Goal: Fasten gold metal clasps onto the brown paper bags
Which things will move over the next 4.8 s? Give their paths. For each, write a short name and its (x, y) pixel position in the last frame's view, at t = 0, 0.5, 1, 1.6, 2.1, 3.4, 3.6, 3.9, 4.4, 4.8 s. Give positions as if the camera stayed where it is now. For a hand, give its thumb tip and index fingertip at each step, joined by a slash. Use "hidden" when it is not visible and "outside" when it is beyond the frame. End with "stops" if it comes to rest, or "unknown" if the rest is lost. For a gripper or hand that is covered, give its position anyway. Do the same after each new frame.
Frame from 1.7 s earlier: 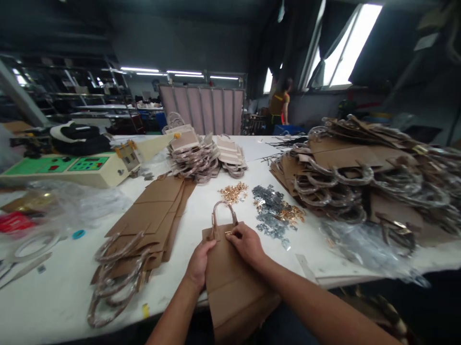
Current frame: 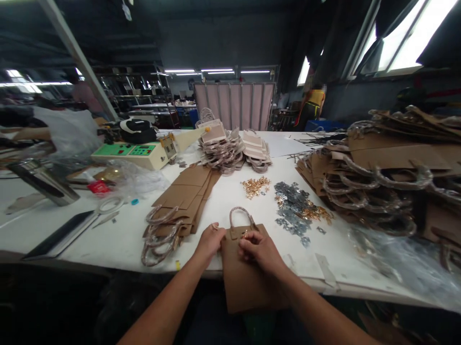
brown bag with handle: (251, 271) (244, 273) (239, 273) (241, 274) (239, 276) (240, 278) (240, 277) (242, 277) (244, 260) (257, 259)
small gold clasp: (246, 234) (236, 237) (226, 239) (228, 240) (224, 242) (219, 243) (220, 241) (222, 240) hidden hidden
left hand: (227, 230)/(223, 225) (219, 237)/(219, 234) (218, 240)/(219, 233) (218, 241)/(219, 234) (218, 240)/(219, 236) (218, 240)/(219, 237) (218, 240)/(220, 237) (216, 237)/(217, 235) (220, 231)/(216, 227) (233, 231)/(222, 225)
right hand: (240, 240)/(243, 243) (236, 238)/(235, 243) (227, 241)/(226, 244) (230, 244)/(227, 237) (225, 246)/(222, 244) (225, 245)/(220, 246) (225, 245)/(221, 242) (225, 244)/(223, 245) (243, 238)/(240, 233) (335, 218)/(332, 211)

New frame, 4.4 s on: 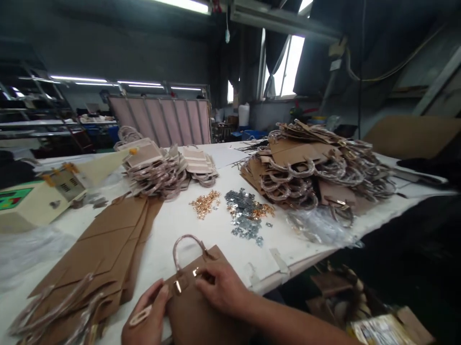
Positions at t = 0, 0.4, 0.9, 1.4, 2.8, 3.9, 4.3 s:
brown bag with handle: (205, 307) (226, 291) (223, 306) (217, 311) (212, 306) (216, 324) (213, 329)
small gold clasp: hidden hidden (271, 215) (219, 268) (225, 255) stops
left hand: (165, 286)/(161, 281) (183, 278)/(170, 273) (198, 263)/(199, 251) (212, 259)/(216, 262) (219, 267)/(212, 253) (216, 262)/(214, 258) (218, 263)/(218, 262)
right hand: (198, 279)/(193, 275) (276, 214)/(274, 209) (273, 217)/(273, 214) (222, 270)/(218, 269) (228, 256)/(225, 254) (231, 264)/(227, 266) (230, 262)/(226, 260)

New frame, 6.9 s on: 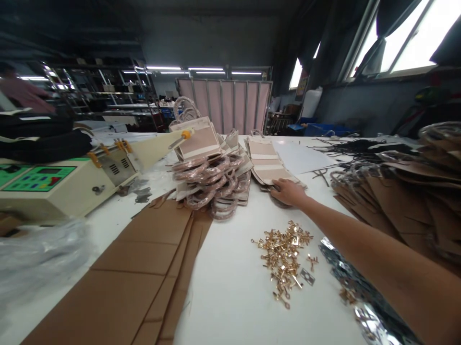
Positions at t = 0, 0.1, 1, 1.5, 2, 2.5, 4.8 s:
stack of brown bags: (130, 278) (130, 278) (130, 278) (143, 309) (156, 330) (179, 318) outside
right hand: (269, 191)/(270, 181) (271, 191)/(272, 182) outside/(196, 337) outside outside outside unknown

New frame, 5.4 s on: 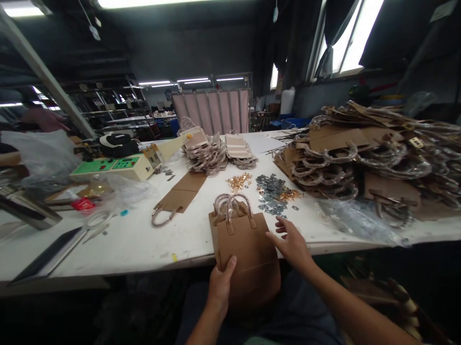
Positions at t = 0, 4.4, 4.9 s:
stack of brown bags: (245, 254) (225, 214) (230, 223)
brown bag with handle and strap: (181, 193) (140, 161) (165, 191)
left hand: (235, 257)/(234, 254) (109, 157)/(105, 160) unknown

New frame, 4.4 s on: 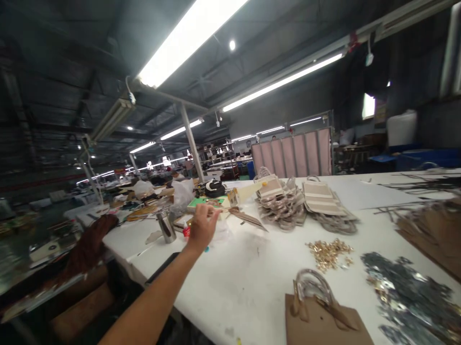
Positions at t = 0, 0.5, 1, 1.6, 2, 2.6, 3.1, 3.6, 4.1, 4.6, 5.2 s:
stack of brown bags: (326, 324) outside outside outside outside outside outside outside outside stops
brown bag with handle and strap: (234, 214) (254, 253) outside outside outside outside outside outside outside outside outside
small gold clasp: hidden hidden hidden hidden hidden hidden outside (440, 327) (321, 319) (320, 320) (319, 325)

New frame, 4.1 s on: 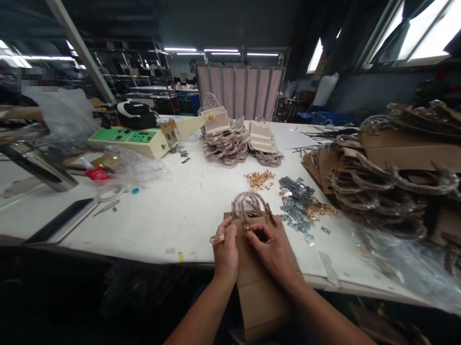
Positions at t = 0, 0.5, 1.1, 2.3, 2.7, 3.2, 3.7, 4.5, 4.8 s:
brown bag with handle and strap: (263, 278) (262, 276) (265, 275) (269, 256) (274, 252) (266, 262) (265, 266) (266, 273) (267, 272)
small gold clasp: hidden hidden hidden hidden (313, 212) (317, 216) (306, 220) (288, 227) (284, 226)
left hand: (232, 225)/(231, 219) (234, 225)/(233, 219) (238, 225)/(233, 216) (250, 221)/(242, 212) (267, 226)/(272, 216) (277, 220)/(281, 217) (298, 228)/(296, 217) (277, 234)/(278, 216) (277, 234)/(276, 218)
right hand: (249, 232)/(248, 229) (249, 235)/(246, 229) (246, 233)/(244, 236) (318, 215)/(313, 213) (310, 215)/(313, 216) (321, 214)/(313, 219) (278, 238)/(274, 229) (292, 226)/(288, 225) (289, 229)/(285, 228)

